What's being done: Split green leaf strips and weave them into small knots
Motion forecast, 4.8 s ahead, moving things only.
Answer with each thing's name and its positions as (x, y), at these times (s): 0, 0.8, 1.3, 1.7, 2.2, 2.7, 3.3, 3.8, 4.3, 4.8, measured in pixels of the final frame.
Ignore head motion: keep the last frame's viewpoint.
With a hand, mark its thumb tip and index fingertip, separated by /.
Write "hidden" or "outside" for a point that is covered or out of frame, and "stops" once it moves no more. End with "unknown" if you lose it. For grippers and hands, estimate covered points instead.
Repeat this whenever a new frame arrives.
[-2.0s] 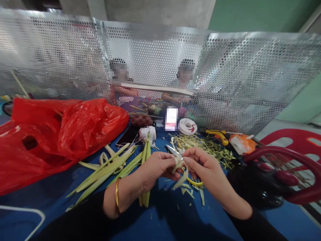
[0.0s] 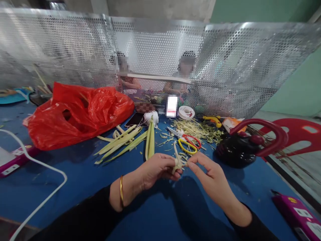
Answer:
pale green leaf strip knot: (178, 165) (179, 169) (180, 170) (178, 165) (181, 172) (186, 181) (188, 183) (185, 181) (182, 169) (184, 168)
left hand: (181, 164)/(183, 168) (182, 168)/(187, 173) (183, 170)/(188, 174) (181, 164)/(185, 169) (183, 173)/(187, 177) (186, 182)/(189, 188) (189, 184)/(194, 190) (192, 172)/(194, 182) (189, 163)/(189, 174) (185, 161)/(187, 174)
right hand: (190, 162)/(189, 170) (184, 165)/(183, 168) (186, 165)/(184, 161) (189, 161)/(187, 159) (186, 164)/(182, 162) (185, 165)/(187, 171) (188, 161)/(188, 163) (188, 163)/(185, 164) (185, 161)/(186, 166) (188, 159)/(187, 165)

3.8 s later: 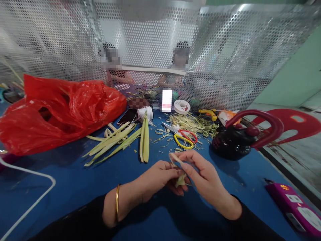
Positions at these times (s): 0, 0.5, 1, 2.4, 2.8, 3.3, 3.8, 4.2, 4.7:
pale green leaf strip knot: (181, 179) (178, 166) (180, 165) (179, 166) (179, 166) (180, 167) (177, 159) (173, 155) (169, 150)
left hand: (189, 170)/(190, 179) (184, 160)/(185, 171) (181, 158)/(184, 171) (187, 169)/(182, 170) (187, 169)/(185, 174) (187, 176)/(186, 173) (182, 162)/(183, 165) (180, 158)/(179, 160) (177, 151)/(176, 155)
right hand: (184, 160)/(180, 161) (180, 158)/(182, 163) (184, 155)/(183, 162) (188, 154)/(185, 151) (190, 153)/(187, 150) (193, 153)/(190, 149) (190, 152)/(187, 150) (180, 160)/(180, 166) (186, 161)/(184, 156)

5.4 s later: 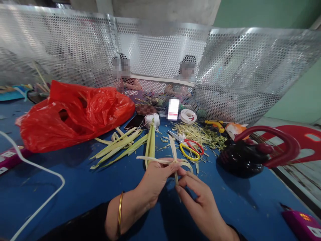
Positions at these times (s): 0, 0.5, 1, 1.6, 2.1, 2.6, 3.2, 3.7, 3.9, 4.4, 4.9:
pale green leaf strip knot: (176, 163) (180, 167) (185, 176) (188, 181) (187, 183) (187, 179) (180, 172) (187, 184) (187, 186) (182, 187) (187, 178)
left hand: (183, 160)/(184, 165) (189, 171)/(187, 167) (193, 174)/(188, 181) (193, 174)/(193, 192) (191, 187)/(190, 194) (192, 177)/(191, 184) (187, 170)/(184, 176) (193, 188)/(191, 193) (195, 191)/(191, 196) (182, 202)/(184, 213) (182, 187)/(187, 195)
right hand: (179, 185)/(181, 196) (191, 173)/(189, 167) (187, 170)/(184, 171) (189, 168)/(188, 173) (187, 171)/(187, 177) (192, 165)/(187, 170) (189, 171)/(191, 181) (186, 174)/(191, 184) (186, 173)/(191, 183) (181, 186)/(181, 188) (190, 177)/(188, 181)

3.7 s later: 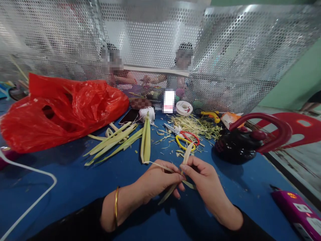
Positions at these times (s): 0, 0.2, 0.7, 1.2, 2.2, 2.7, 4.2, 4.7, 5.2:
pale green leaf strip knot: (182, 174) (182, 176) (177, 178) (182, 168) (180, 170) (182, 170) (176, 161) stops
left hand: (187, 177)/(185, 183) (189, 180)/(185, 185) (177, 192)/(179, 201) (177, 178)/(182, 185) (183, 164)/(185, 176) (188, 167)/(185, 179) (181, 162)/(178, 161) (179, 160)/(177, 162) (178, 156)/(178, 168)
right hand: (180, 165)/(185, 174) (181, 163)/(185, 173) (175, 177)/(175, 179) (184, 167)/(183, 172) (183, 158)/(183, 169) (183, 159)/(185, 167) (181, 166)/(179, 165) (184, 170)/(180, 176) (183, 159)/(182, 168)

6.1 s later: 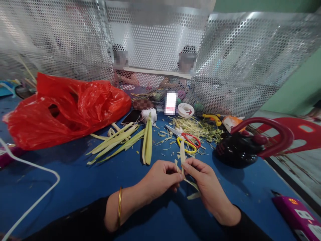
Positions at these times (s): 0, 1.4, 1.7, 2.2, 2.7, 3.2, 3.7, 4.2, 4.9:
pale green leaf strip knot: (182, 175) (180, 171) (180, 169) (181, 174) (177, 167) (165, 158) (165, 159) (165, 159) (165, 164)
left hand: (186, 176)/(182, 181) (185, 174)/(181, 178) (181, 173)/(182, 175) (185, 175)/(183, 180) (179, 167)/(179, 172) (165, 160)/(164, 163) (169, 158)/(168, 163) (170, 159)/(166, 164) (173, 166)/(168, 173)
right hand: (182, 163)/(185, 171) (180, 164)/(182, 170) (182, 162)/(184, 169) (182, 165)/(184, 171) (180, 161)/(176, 163) (165, 150)/(167, 157) (169, 149)/(171, 157) (165, 153)/(168, 161) (163, 158)/(164, 163)

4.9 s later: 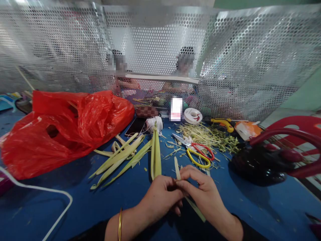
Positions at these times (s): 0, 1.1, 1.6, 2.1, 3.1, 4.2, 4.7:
pale green leaf strip knot: (181, 187) (172, 170) (180, 154) (177, 156) (179, 157) (174, 155) (172, 151)
left hand: (190, 191)/(185, 198) (177, 166)/(175, 173) (188, 151)/(186, 159) (180, 151)/(182, 159) (182, 155)/(184, 160) (179, 154)/(178, 159) (178, 148)/(176, 155)
right hand: (178, 180)/(179, 188) (183, 172)/(186, 183) (187, 156)/(185, 156) (186, 155)/(183, 160) (192, 153)/(191, 157) (175, 170)/(175, 177) (183, 165)/(179, 167)

